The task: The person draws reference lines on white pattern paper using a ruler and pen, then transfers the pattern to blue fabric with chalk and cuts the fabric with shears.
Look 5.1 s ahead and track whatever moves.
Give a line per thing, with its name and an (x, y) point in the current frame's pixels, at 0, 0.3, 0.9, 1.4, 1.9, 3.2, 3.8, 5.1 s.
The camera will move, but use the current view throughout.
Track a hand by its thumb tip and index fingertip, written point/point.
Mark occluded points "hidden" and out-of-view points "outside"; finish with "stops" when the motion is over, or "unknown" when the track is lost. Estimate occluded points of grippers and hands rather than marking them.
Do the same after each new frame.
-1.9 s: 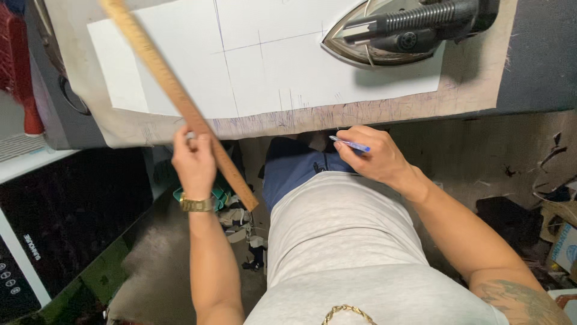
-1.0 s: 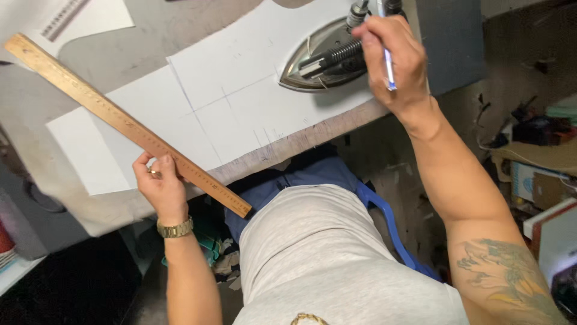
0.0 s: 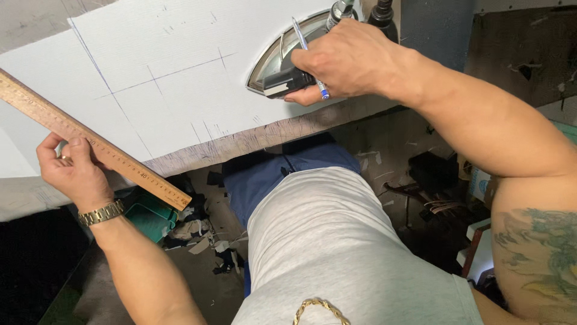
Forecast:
wooden ruler: (65, 126) (68, 128) (63, 126) (69, 127) (51, 142) (74, 133) (63, 130) (71, 114)
blue ballpoint pen: (310, 58) (298, 67) (315, 105) (303, 93) (300, 102) (101, 18) (113, 52) (115, 52)
steam iron: (316, 56) (301, 66) (319, 94) (303, 88) (298, 90) (266, 105) stops
left hand: (75, 139)/(65, 138) (75, 137)/(64, 137) (75, 137)/(64, 136) (76, 136)/(65, 136) (66, 139)/(65, 154) (94, 133)/(75, 119) (82, 121)/(95, 105) (124, 81)/(107, 90)
right hand: (289, 100)/(322, 67) (276, 105)/(310, 75) (294, 139)/(326, 110) (275, 128)/(314, 104) (281, 142)/(314, 112) (111, 31)/(91, 13) (114, 61)/(105, 55) (119, 68)/(107, 56)

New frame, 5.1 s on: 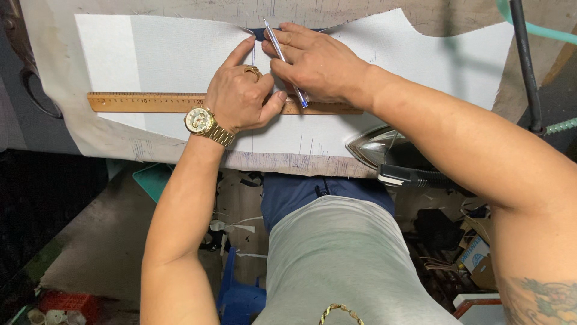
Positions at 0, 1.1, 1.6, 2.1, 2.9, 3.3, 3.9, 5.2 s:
blue ballpoint pen: (285, 63) (355, 99) (355, 96) (356, 95) (352, 98) stops
left hand: (282, 91)/(261, 92) (254, 124)/(244, 104) stops
right hand: (280, 77)/(277, 64) (353, 115)/(347, 108) (356, 114)/(349, 106) (350, 113)/(349, 103) (354, 111)/(351, 107) (352, 111)/(350, 106) stops

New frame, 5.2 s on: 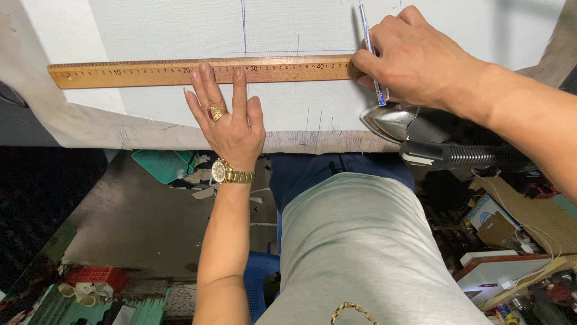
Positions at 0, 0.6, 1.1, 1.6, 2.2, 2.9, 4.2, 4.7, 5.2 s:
wooden ruler: (210, 71) (209, 71) (208, 70) (208, 70) (208, 70) (227, 78) (247, 76) stops
blue ballpoint pen: (371, 53) (280, 44) (259, 47) (229, 49) (227, 53) (413, 35) (448, 40) stops
left hand: (250, 95)/(239, 70) (250, 94)/(241, 69) (252, 93)/(241, 69) (249, 94)/(241, 73) (247, 94)/(242, 87) (262, 97)/(254, 76) (278, 98)/(268, 73) stops
right hand: (369, 73)/(370, 64) (260, 55)/(265, 56) (243, 57)/(274, 63) (239, 63)/(267, 62) (231, 66)/(254, 61) (407, 50)/(403, 38) (424, 37)/(434, 46) (422, 41)/(431, 46) (422, 43)/(430, 46)

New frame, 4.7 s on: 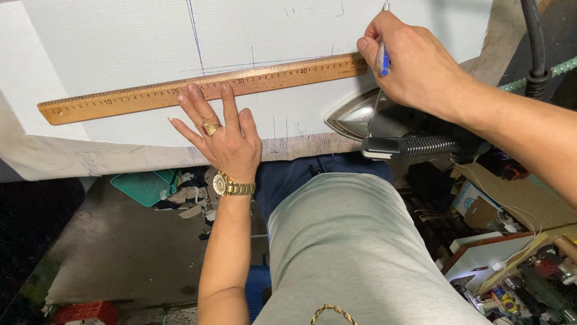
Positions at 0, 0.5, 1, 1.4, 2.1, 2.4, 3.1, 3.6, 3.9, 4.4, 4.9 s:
wooden ruler: (206, 88) (205, 87) (205, 86) (205, 86) (204, 88) (202, 89) (197, 89) stops
blue ballpoint pen: (384, 41) (384, 41) (383, 41) (381, 41) (381, 43) (365, 38) (283, 56) (320, 57) (307, 56) (243, 61) (277, 60)
right hand: (362, 43)/(372, 46) (361, 44)/(371, 47) (361, 44)/(372, 45) (359, 42)/(371, 46) (360, 44)/(370, 45) (333, 30)/(337, 50) (264, 63)/(272, 72) (311, 68)/(322, 67) (291, 66)/(304, 65) (244, 72)/(268, 72) (273, 70)/(296, 67)

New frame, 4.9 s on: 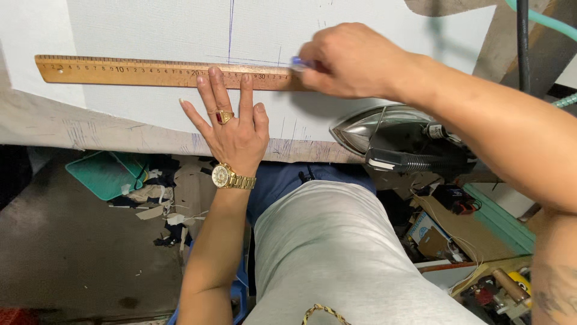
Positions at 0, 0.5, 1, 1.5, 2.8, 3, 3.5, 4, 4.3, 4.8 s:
wooden ruler: (216, 76) (212, 70) (228, 60) (249, 60) outside outside outside stops
blue ballpoint pen: (303, 64) (394, 73) (415, 219) (233, 148) (218, 56) stops
left hand: (255, 102)/(249, 75) (250, 102)/(246, 77) (205, 83)/(188, 58) (142, 88)/(111, 56) (35, 43)/(30, 18) outside (164, 2)/outside outside outside outside
right hand: (302, 71)/(322, 73) (379, 81)/(384, 78) (399, 235)/(399, 219) (244, 161)/(244, 156) (268, 157)/(270, 137) (266, 158)/(264, 138) (247, 153)/(249, 133) (323, 186)/(328, 169) (393, 188)/(396, 181) (500, 196)/(497, 192)

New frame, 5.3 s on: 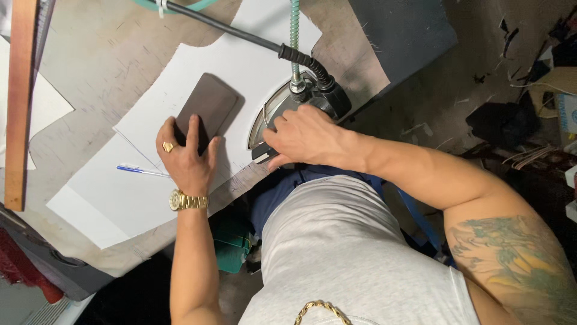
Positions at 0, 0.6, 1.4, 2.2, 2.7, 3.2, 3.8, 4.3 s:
blue ballpoint pen: (144, 171) (144, 171) (144, 171) (144, 171) (128, 179) (13, 178) stops
steam iron: (296, 116) (386, 165) (318, 71) (318, 74) (308, 85) (296, 91) stops
dark rectangular weight block: (206, 113) (283, 155) (226, 113) (277, 94) (274, 100) stops
white-backed navy fabric panel: (180, 144) (180, 144) (180, 144) (180, 144) (180, 144) (171, 151) (168, 152) (150, 170)
left hand: (217, 133)/(195, 116) (275, 179)/(274, 159) (245, 140)/(219, 124) (270, 119)/(252, 104) (136, 184)/(135, 192) (52, 207)/(26, 208) (99, 201)/(96, 193) (97, 202)/(86, 192)
right hand: (271, 168)/(277, 133) (347, 166)/(370, 152) (295, 46)/(317, 34) (310, 45)/(318, 9) (313, 53)/(316, 27) (201, 165)/(195, 160) (148, 180)/(157, 155) (210, 141)/(210, 126)

